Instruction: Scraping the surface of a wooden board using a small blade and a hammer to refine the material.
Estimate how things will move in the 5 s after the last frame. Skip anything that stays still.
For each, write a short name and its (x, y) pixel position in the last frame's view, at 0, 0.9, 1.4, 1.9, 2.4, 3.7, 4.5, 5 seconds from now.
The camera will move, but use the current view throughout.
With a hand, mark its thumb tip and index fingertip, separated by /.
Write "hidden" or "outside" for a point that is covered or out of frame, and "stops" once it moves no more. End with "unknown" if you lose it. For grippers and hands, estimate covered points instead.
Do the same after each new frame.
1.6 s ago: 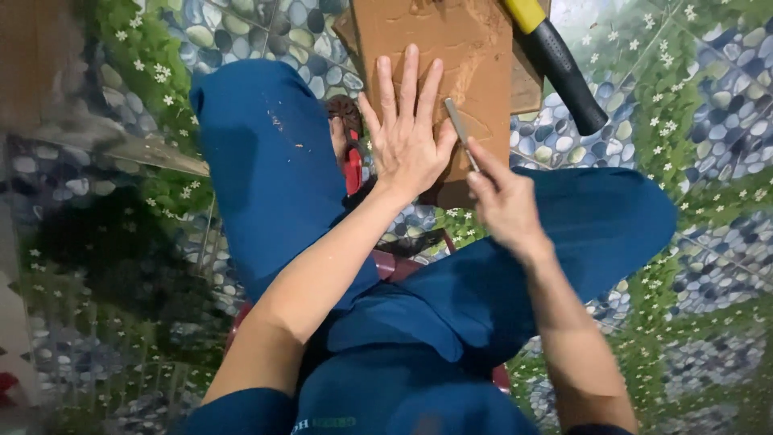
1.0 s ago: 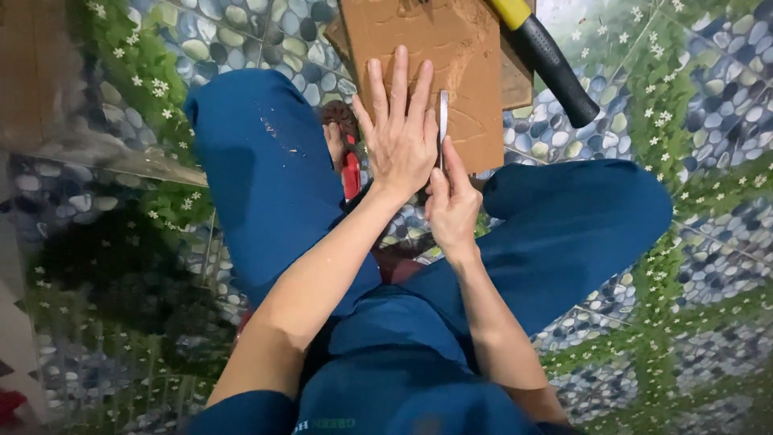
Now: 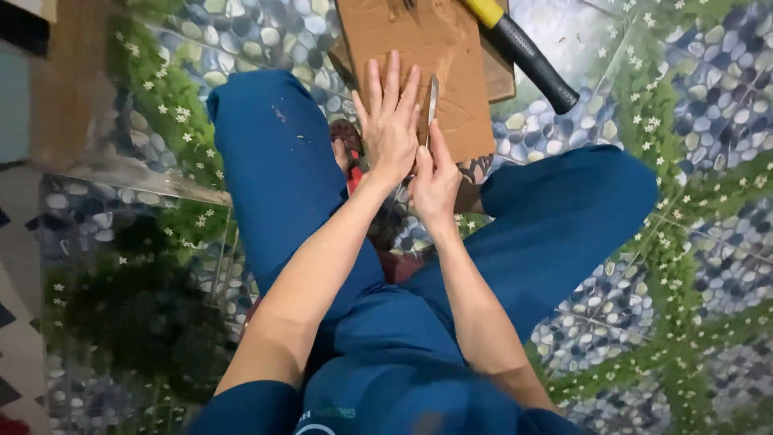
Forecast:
wooden-handled chisel: (430, 126) (493, 165) (506, 153) (550, 118) (496, 116) (533, 185) (525, 178) (522, 189)
carved brown wooden board: (418, 58) (415, 63) (422, 70) (428, 76) stops
left hand: (420, 103)/(417, 68) (379, 36)/(332, 17) unknown
right hand: (425, 148)/(435, 120) (472, 182)/(485, 165) (490, 161)/(504, 147) (527, 140)/(538, 124) (499, 140)/(504, 114) (526, 202)/(525, 185) (523, 202)/(526, 183) (519, 205)/(521, 195)

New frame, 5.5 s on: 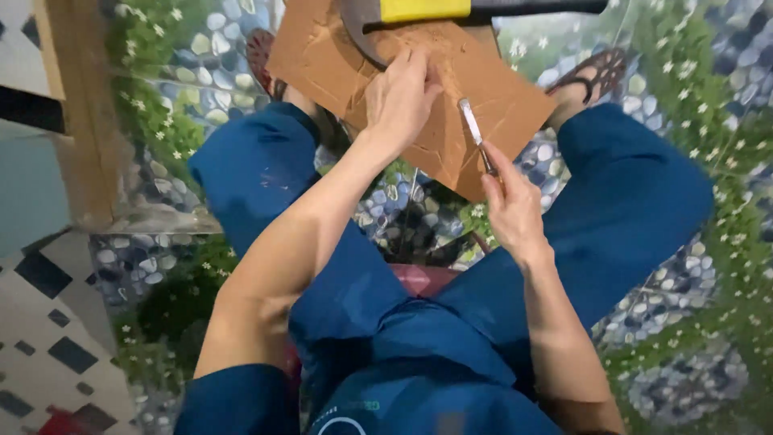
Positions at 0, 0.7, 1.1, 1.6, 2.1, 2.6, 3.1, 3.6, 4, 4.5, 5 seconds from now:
wooden-handled chisel: (482, 150) (472, 137) (471, 143) (470, 141) (459, 119) (469, 124) (466, 128) (459, 127) (455, 114) (447, 102) (447, 95)
right hand: (489, 178)/(485, 147) (481, 159)/(477, 131) (477, 163)/(475, 137) (475, 162)/(475, 136) (464, 140)/(461, 116) (476, 143)/(472, 116) (470, 145)/(468, 121) (463, 141)/(462, 113) (455, 133)/(458, 102) (447, 123)/(450, 97) (447, 114)/(449, 84)

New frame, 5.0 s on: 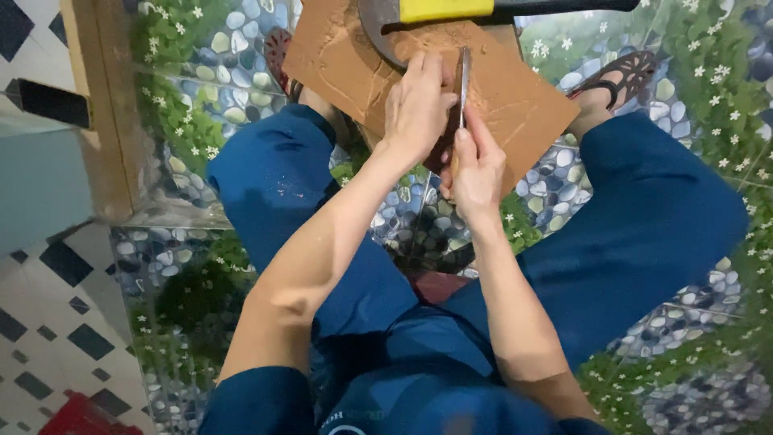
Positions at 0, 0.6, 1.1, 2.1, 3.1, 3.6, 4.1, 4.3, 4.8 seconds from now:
wooden-handled chisel: (463, 111) (458, 116) (459, 123) (500, 140) (564, 128) (495, 113) (509, 128) (529, 142) (523, 142)
left hand: (448, 96)/(440, 84) (445, 96)/(439, 79) (444, 97)/(440, 81) (465, 134)/(452, 82) (500, 168)/(494, 129) (458, 151)/(447, 88) (460, 152)/(447, 84) (458, 152)/(457, 77) (447, 114)/(453, 87)
right hand: (461, 131)/(465, 99) (458, 138)/(463, 108) (458, 143)/(465, 111) (511, 163)/(503, 130) (568, 151)/(565, 118) (510, 146)/(501, 112) (524, 149)/(509, 125) (545, 167)/(531, 139) (538, 173)/(525, 143)

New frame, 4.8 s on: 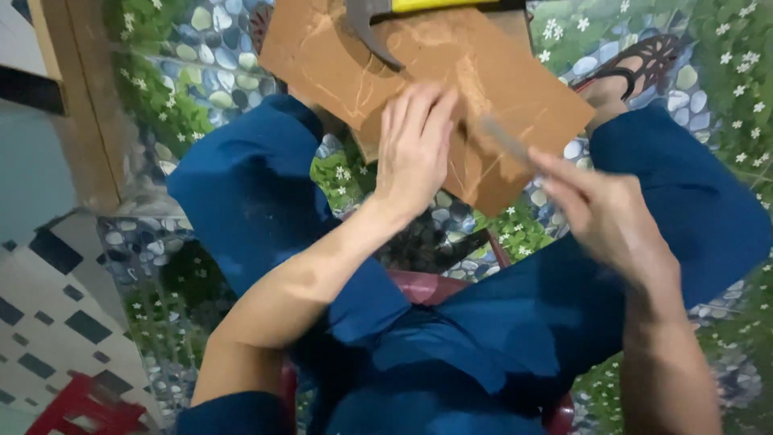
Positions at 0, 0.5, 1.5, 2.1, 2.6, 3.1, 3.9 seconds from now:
wooden-handled chisel: (528, 158) (589, 165) (477, 167) (424, 169) (417, 164) (447, 166) (506, 183)
yellow and black claw hammer: (483, 2) (483, 2) (483, 2) (554, 35) (617, 63) (633, 164) (569, 185)
left hand: (444, 124)/(452, 96) (464, 166)/(493, 140) (462, 168)/(452, 143) (433, 146)/(434, 139) (446, 143)/(459, 97) (471, 166)/(474, 150) (503, 187)/(521, 148)
right hand: (543, 194)/(530, 160) (592, 187)/(582, 162) (476, 192)/(480, 170) unknown

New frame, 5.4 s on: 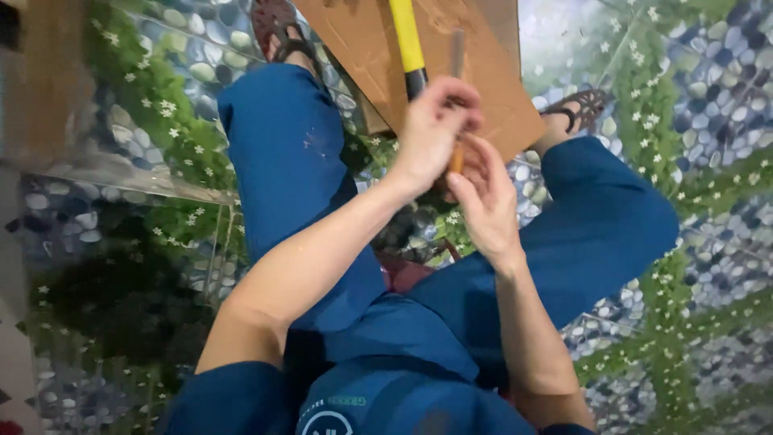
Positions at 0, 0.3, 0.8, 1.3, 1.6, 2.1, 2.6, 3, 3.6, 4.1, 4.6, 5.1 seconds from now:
wooden-handled chisel: (457, 121) (524, 172) (505, 147) (477, 146) (468, 145) (467, 152) (467, 147) (468, 120) (468, 143) (470, 138) (468, 121) (535, 153)
left hand: (466, 114)/(475, 102) (485, 140)/(486, 123) (454, 88)/(443, 38) (452, 90)/(446, 39) (450, 87)/(441, 38) (452, 88)/(443, 41) (452, 84)/(441, 38) (449, 84)/(441, 38) (449, 86)/(439, 39) (448, 89)/(440, 40) (447, 88)/(441, 38) (459, 108)/(475, 80)
right hand: (460, 169)/(468, 136) (516, 203)/(525, 175) (508, 170)/(506, 142) (478, 172)/(481, 145) (467, 171)/(472, 146) (465, 173)/(470, 148) (465, 169)/(470, 145) (470, 143)/(466, 117) (469, 167)/(474, 142) (471, 159)/(473, 135) (473, 144)/(472, 120) (541, 177)/(538, 150)

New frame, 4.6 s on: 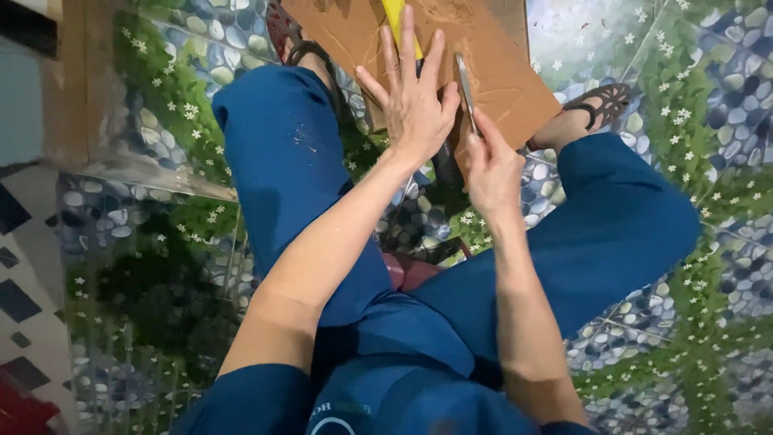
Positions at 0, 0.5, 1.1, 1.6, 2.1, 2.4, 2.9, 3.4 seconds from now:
wooden-handled chisel: (470, 114) (539, 144) (525, 125) (483, 120) (443, 144) (443, 144) (407, 107) (388, 153)
yellow and black claw hammer: (415, 58) (415, 58) (415, 58) (405, 59) (408, 89) (501, 162) (614, 186) (559, 154)
left hand: (451, 81)/(443, 30) (463, 102)/(478, 72) (452, 101)/(465, 85) (427, 95)/(397, 34) (432, 120)/(399, 72) (503, 199)/(492, 141) (415, 114)/(409, 88) (387, 131)/(365, 100)
right hand: (476, 137)/(476, 113) (548, 170)/(545, 142) (539, 147)/(530, 122) (481, 140)/(488, 115) (469, 140)/(480, 117) (500, 163)/(493, 148) (608, 179)/(608, 185) (536, 143)/(551, 142)

